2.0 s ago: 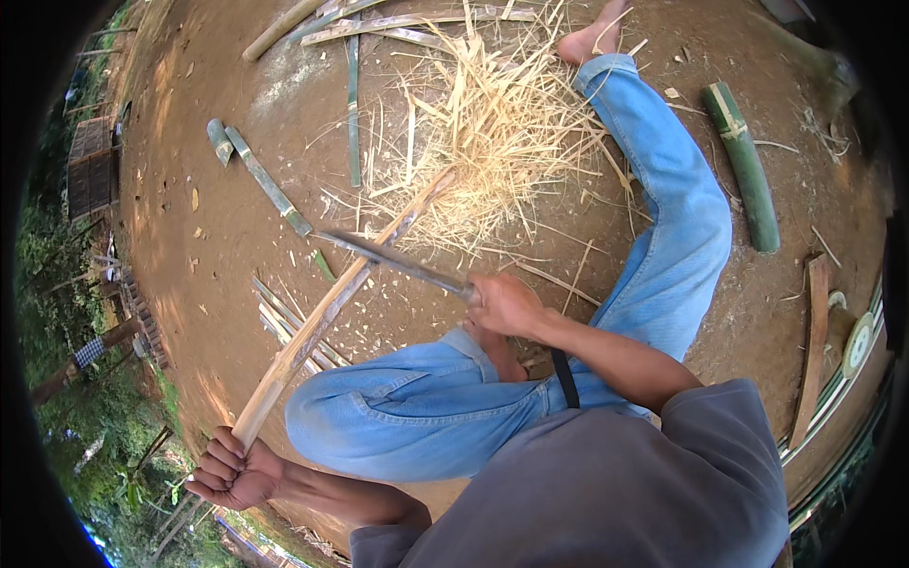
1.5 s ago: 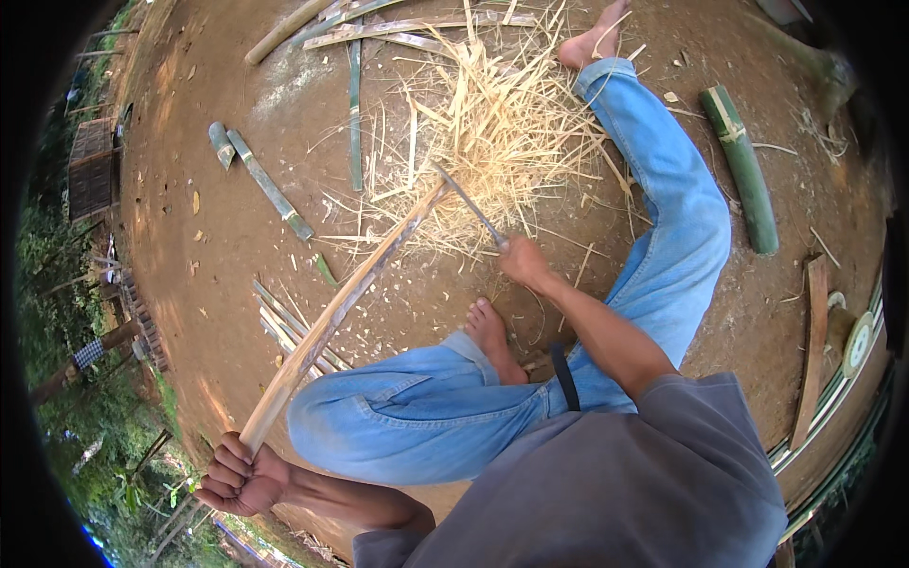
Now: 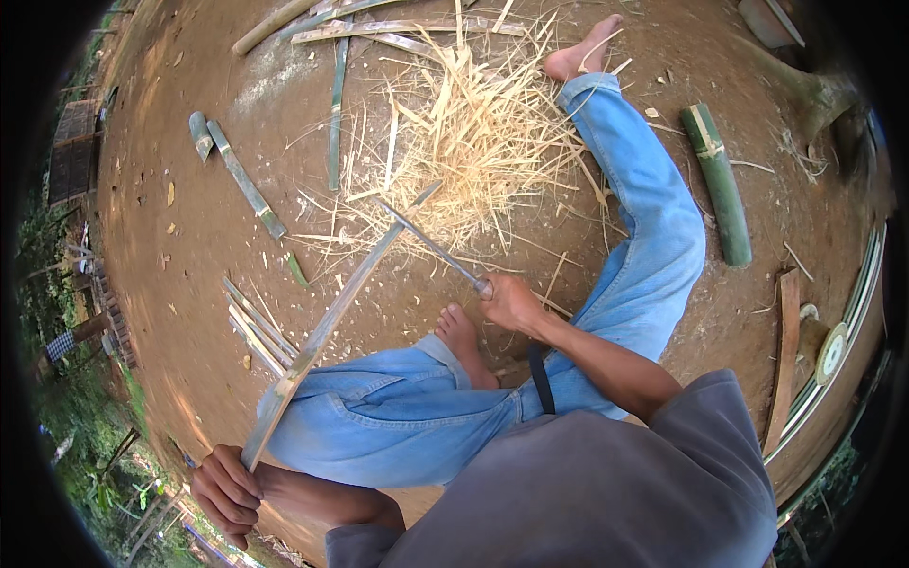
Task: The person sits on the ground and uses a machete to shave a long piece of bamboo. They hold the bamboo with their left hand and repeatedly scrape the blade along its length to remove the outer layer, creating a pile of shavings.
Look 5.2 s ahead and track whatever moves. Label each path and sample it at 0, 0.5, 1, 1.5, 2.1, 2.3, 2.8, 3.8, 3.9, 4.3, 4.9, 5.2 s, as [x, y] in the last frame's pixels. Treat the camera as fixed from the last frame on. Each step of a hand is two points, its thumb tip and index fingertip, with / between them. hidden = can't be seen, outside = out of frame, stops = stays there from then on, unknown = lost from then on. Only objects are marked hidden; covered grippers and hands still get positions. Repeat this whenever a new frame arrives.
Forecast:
machete: [436, 250] [450, 211] [422, 231] [467, 202] [352, 293] [390, 261] [368, 272] [319, 360] [316, 379] [321, 360] [335, 338] [343, 336]
long pale bamboo strip: [331, 318] [325, 313] [318, 316] [320, 302] [300, 338] [305, 339] [309, 324] [291, 347] [294, 356] [298, 366] [307, 375] [308, 368]
left hand: [246, 549]/[247, 520] [234, 539]/[241, 516] [217, 516]/[234, 509] [193, 500]/[217, 502] [172, 500]/[218, 508] [178, 505]/[224, 513] [177, 504]/[223, 513] [175, 497]/[214, 504] [181, 501]/[220, 508] [193, 517]/[237, 520] [206, 532]/[253, 533] [202, 528]/[247, 530]
right hand: [488, 296]/[489, 290] [481, 259]/[486, 259] [468, 273]/[473, 273] [488, 251]/[492, 254] [434, 348]/[439, 330] [444, 334]/[449, 322] [454, 312]/[455, 304] [419, 384]/[409, 361] [422, 390]/[412, 366] [429, 391]/[422, 364] [439, 366]/[433, 350] [446, 348]/[443, 339]

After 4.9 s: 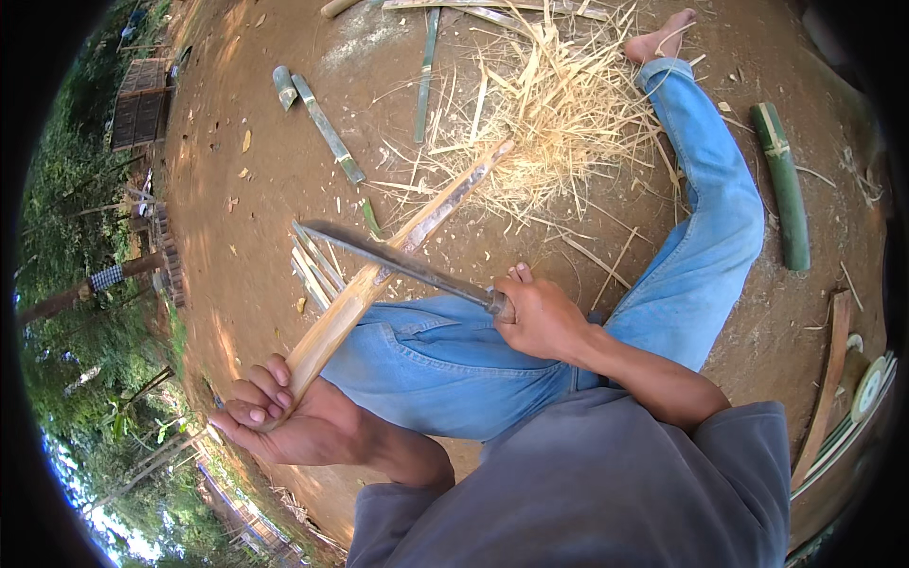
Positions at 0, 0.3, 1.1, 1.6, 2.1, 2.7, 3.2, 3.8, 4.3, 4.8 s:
machete: [406, 266] [413, 269] [383, 276] [375, 308] [368, 318] [377, 326] [382, 291] [399, 269] [422, 241] [412, 265]
long pale bamboo strip: [376, 275] [377, 273] [374, 272] [376, 282] [376, 286] [386, 295] [384, 298] [396, 293] stops
left hand: [210, 421]/[264, 430] [208, 417]/[259, 427] [208, 417]/[254, 424] [216, 424]/[262, 430] [221, 423]/[263, 429] [237, 440]/[285, 450] [237, 445]/[287, 450] [244, 454]/[298, 458] stops
right hand: [504, 311]/[500, 295] [513, 298]/[511, 289] [485, 319]/[485, 295] [492, 329]/[488, 307] [490, 341]/[481, 311] [495, 334]/[485, 315] [495, 333]/[489, 305] [502, 321]/[498, 297] [514, 308]/[509, 292] [511, 300]/[509, 285]

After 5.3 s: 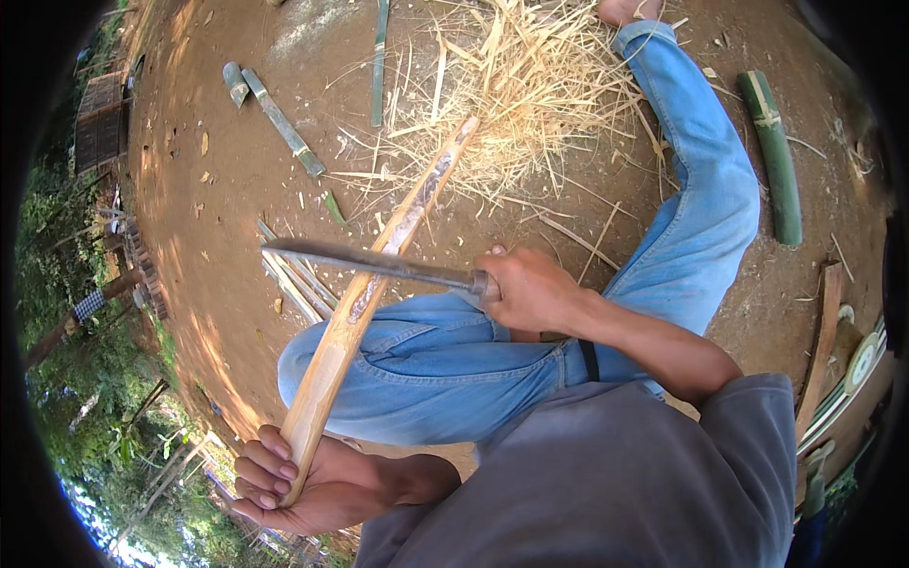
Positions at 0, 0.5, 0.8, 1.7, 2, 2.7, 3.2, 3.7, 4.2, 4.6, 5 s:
machete: [384, 266] [407, 226] [402, 237] [432, 186] [438, 172] [487, 137] [429, 203] [337, 319] [347, 325] [378, 280] [353, 340]
long pale bamboo strip: [357, 305] [360, 296] [357, 290] [357, 271] [358, 269] [350, 274] [318, 311] [322, 338] [333, 338] [349, 337] [351, 336]
left hand: [233, 497]/[280, 503] [221, 492]/[267, 496] [217, 489]/[261, 492] [204, 477]/[251, 492] [203, 478]/[249, 493] [193, 465]/[235, 478] [204, 461]/[242, 467] [228, 479]/[269, 481] [239, 488]/[284, 492] [252, 496]/[298, 498] [255, 497]/[301, 499]
right hand: [495, 282]/[490, 270] [498, 265]/[499, 257] [506, 252]/[506, 242] [524, 210]/[523, 207] [515, 211]/[517, 207] [538, 173]/[547, 176] [498, 259]/[503, 250] [457, 342]/[451, 321] [479, 334]/[476, 313] [484, 323]/[476, 300] [481, 340]/[475, 324]

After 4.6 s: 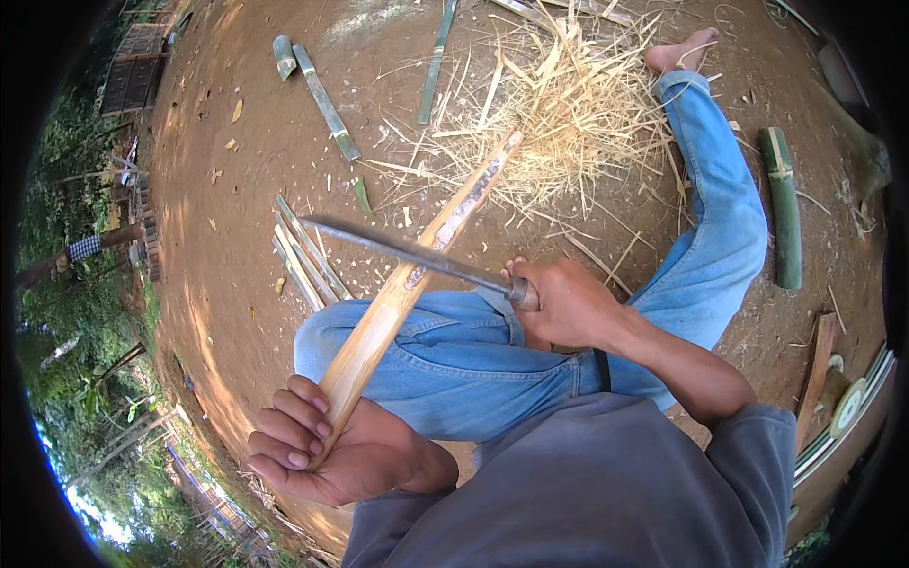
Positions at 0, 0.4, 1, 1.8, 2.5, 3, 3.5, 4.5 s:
machete: [419, 256] [383, 311] [400, 291] [444, 244] [419, 305] [432, 302] [447, 278] [461, 262]
long pale bamboo strip: [402, 291] [402, 291] [415, 296] [423, 297] [427, 303] [427, 289] stops
left hand: [249, 455]/[307, 465] [252, 457]/[309, 467] [268, 470]/[324, 475] [278, 479]/[336, 482] [288, 505]/[347, 495] [275, 487]/[340, 490] [272, 480]/[333, 487] [284, 499]/[341, 490]
right hand: [518, 312]/[511, 289] [513, 328]/[509, 312] [521, 324]/[517, 304] [530, 309]/[527, 290] [550, 321]/[544, 308] [545, 323]/[543, 306] [543, 324]/[544, 308] [555, 325]/[561, 312]

